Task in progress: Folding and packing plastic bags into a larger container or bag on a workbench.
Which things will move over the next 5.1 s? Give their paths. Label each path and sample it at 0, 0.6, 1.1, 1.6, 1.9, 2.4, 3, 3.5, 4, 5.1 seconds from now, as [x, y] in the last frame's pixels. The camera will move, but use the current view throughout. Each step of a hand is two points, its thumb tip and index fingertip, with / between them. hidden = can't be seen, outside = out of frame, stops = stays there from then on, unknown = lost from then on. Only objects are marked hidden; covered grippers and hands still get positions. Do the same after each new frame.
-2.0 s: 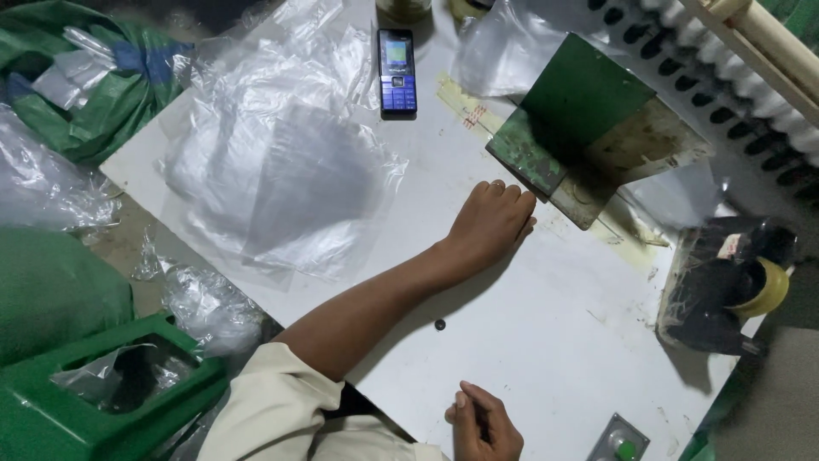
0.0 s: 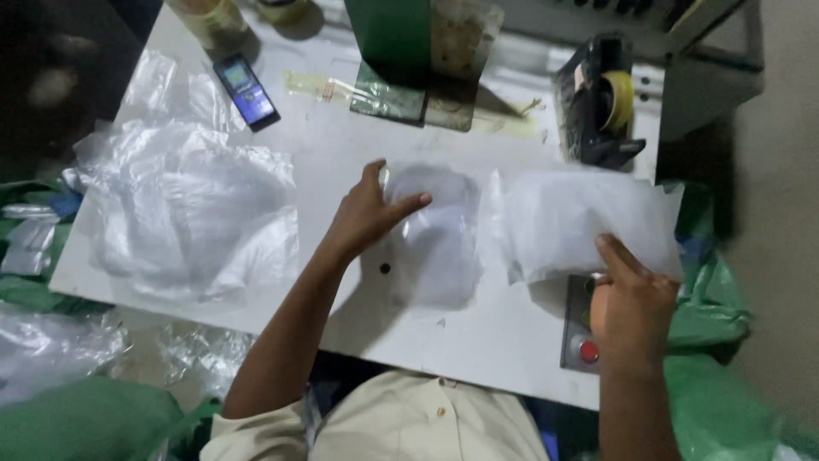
stack of small clear plastic bags: [582, 224] [460, 389] [477, 374] [496, 346] [478, 334] [460, 346] [436, 354] [401, 317] [387, 308] [385, 365]
single clear plastic bag: hidden hidden hidden hidden [277, 241] [327, 281] [408, 330] [394, 313] [394, 306] [390, 365]
left hand: [431, 202]/[390, 172] [428, 411]/[403, 438] [459, 406]/[441, 362] [333, 308]/[329, 312] [273, 262]/[257, 264] [353, 296]/[349, 295] [418, 305]/[419, 320] [411, 312]/[408, 316] [401, 342]/[384, 303] [384, 346]/[368, 343]
right hand: [604, 253]/[620, 232] [504, 398]/[514, 347] [478, 399]/[497, 376] [481, 361]/[488, 337] [471, 342]/[476, 323] [455, 353]/[464, 336] [439, 357]/[441, 342] [441, 340]/[440, 333] [420, 315]/[419, 297] [400, 348]/[394, 331]

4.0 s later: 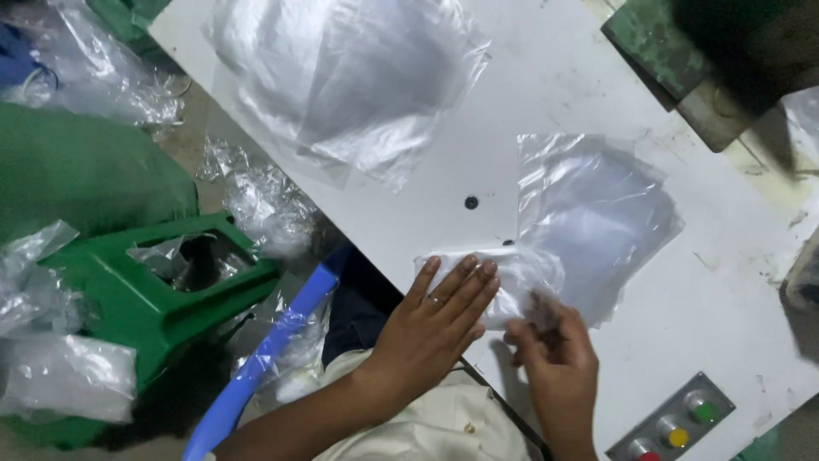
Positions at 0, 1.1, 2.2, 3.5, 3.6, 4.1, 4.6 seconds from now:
stack of small clear plastic bags: [499, 288] [459, 345] [503, 297] [706, 342] [695, 344] stops
stack of small clear plastic bags: [595, 224] [595, 224] [595, 224] [595, 224] [595, 224] [602, 227] [530, 413]
single clear plastic bag: [499, 284] [460, 343] [506, 298] [706, 342] [695, 344] stops
left hand: [486, 329]/[501, 280] [468, 322]/[450, 305] [490, 347]/[487, 335] [532, 295]/[530, 287] [526, 265]/[524, 256] [593, 218]/[556, 179] [514, 414]/[539, 380]
right hand: [530, 319]/[535, 296] [483, 334]/[485, 311] outside [668, 385]/[699, 366] [624, 368]/[660, 348] [491, 325]/[555, 278] [538, 434]/[532, 407]

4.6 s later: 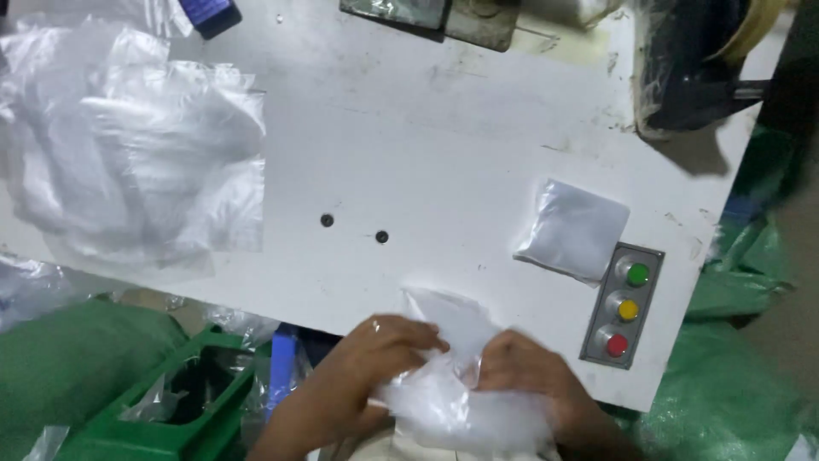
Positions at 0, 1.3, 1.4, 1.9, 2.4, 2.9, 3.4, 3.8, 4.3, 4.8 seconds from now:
stack of small clear plastic bags: [458, 378] [512, 297] [497, 296] [482, 301] [480, 282] [457, 310] [447, 289] [446, 275] [435, 277] [457, 335]
single clear plastic bag: hidden hidden hidden [271, 232] [418, 300] [409, 281] [433, 283] [446, 276] [435, 275] [457, 336]
left hand: [420, 395]/[433, 350] [257, 252]/[244, 253] [231, 236]/[205, 230] [307, 272]/[305, 264] [398, 269]/[406, 286] [459, 317]/[444, 312] [506, 348]/[495, 333] [457, 322]/[455, 275] [430, 273]/[427, 248] [447, 312]/[440, 298]
right hand: [483, 388]/[471, 367] [485, 314]/[496, 302] [478, 321]/[491, 297] [464, 325]/[483, 298] [451, 316]/[475, 297] [459, 304]/[457, 268] [487, 296]/[473, 276] [483, 284]/[489, 259] [434, 357]/[435, 315] [466, 317]/[465, 296]

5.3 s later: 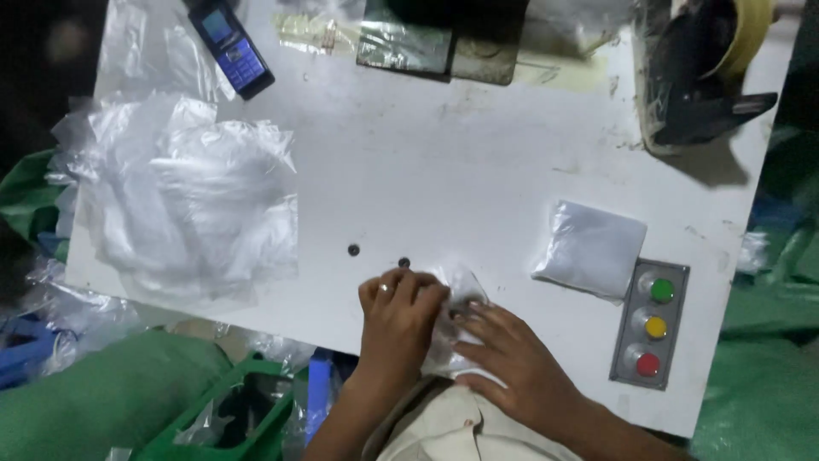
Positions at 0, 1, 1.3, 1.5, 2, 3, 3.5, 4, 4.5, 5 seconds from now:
stack of small clear plastic bags: [591, 248] [591, 248] [591, 248] [591, 248] [591, 248] [584, 251] outside hidden hidden hidden
stack of small clear plastic bags: [453, 320] [466, 373] [444, 308] [452, 308] [461, 299] [586, 240] outside hidden hidden hidden
single clear plastic bag: [591, 248] [591, 248] [591, 248] [591, 248] [591, 248] [584, 251] outside hidden hidden hidden
single clear plastic bag: [453, 320] [466, 373] [444, 308] [452, 308] [461, 299] [586, 240] outside hidden hidden hidden
left hand: [437, 303]/[447, 294] [444, 348]/[439, 346] [452, 358]/[442, 353] [470, 353]/[462, 355] [489, 344]/[487, 351] [493, 316]/[491, 313] [515, 329]/[514, 326] [524, 322]/[515, 313] [517, 160]/[506, 161] [506, 160]/[496, 170]
right hand: [458, 378]/[456, 333] [509, 317]/[506, 286] outside [770, 59]/[773, 95] [626, 261]/[619, 284] [588, 255]/[609, 206] outside [751, 236]/[765, 218] [490, 216]/[494, 207] [488, 211]/[492, 221]

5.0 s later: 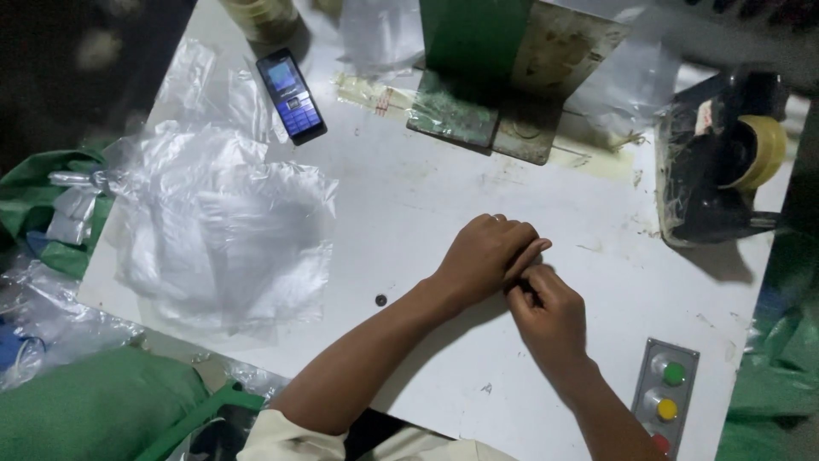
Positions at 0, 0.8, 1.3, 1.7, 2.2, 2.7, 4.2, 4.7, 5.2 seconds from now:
stack of small clear plastic bags: [627, 90] [627, 90] [627, 90] [627, 90] [627, 90] [613, 56] [583, 353] [501, 457] [490, 460]
stack of small clear plastic bags: [381, 32] [381, 32] [381, 32] [381, 32] [381, 32] outside [436, 268] stops
left hand: [543, 242]/[529, 247] [535, 240]/[530, 244] [532, 225]/[531, 235] [511, 212]/[514, 218] [356, 43]/[350, 67] outside/[386, 7] [595, 389]/[580, 386] outside outside/[451, 447]
right hand: [515, 281]/[518, 292] [536, 292]/[538, 290] [537, 292]/[537, 285] [556, 266]/[563, 239] [687, 100]/[647, 119] [613, 41]/[624, 42] [637, 412]/[591, 348] [544, 447]/[562, 391] outside/[495, 444]

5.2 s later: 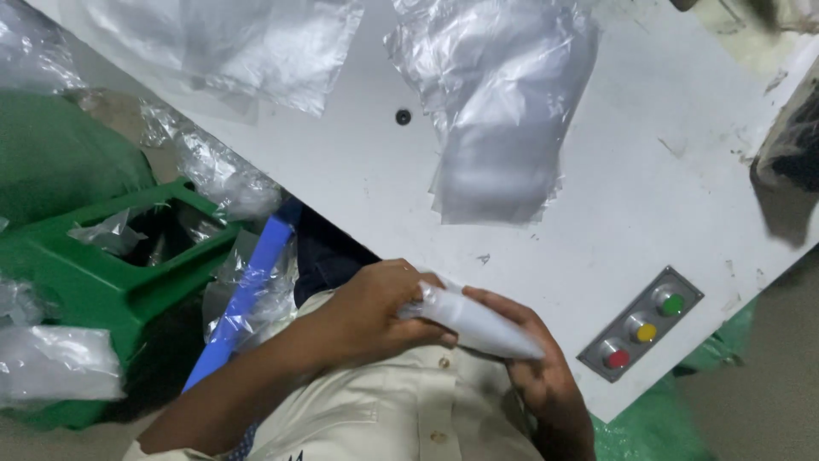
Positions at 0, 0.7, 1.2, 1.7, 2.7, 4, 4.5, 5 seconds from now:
stack of small clear plastic bags: [476, 323] [567, 311] [579, 293] [567, 293] [560, 329] [569, 271] [550, 267] [537, 313]
single clear plastic bag: hidden hidden hidden [382, 105] [536, 274] [579, 267] [561, 263] [544, 311]
left hand: [451, 335]/[442, 298] [526, 330]/[562, 267] [314, 83]/[287, 77] [401, 151]/[404, 140] [588, 315]/[582, 298] [564, 253]/[588, 248] [560, 253]/[560, 242] [556, 288]/[555, 275]
right hand: [494, 367]/[482, 311] [539, 332]/[555, 270] [536, 302]/[569, 275] [532, 304]/[565, 284] [554, 309]/[585, 268] [513, 325]/[553, 292] [489, 327]/[528, 289] [545, 308]/[564, 292]

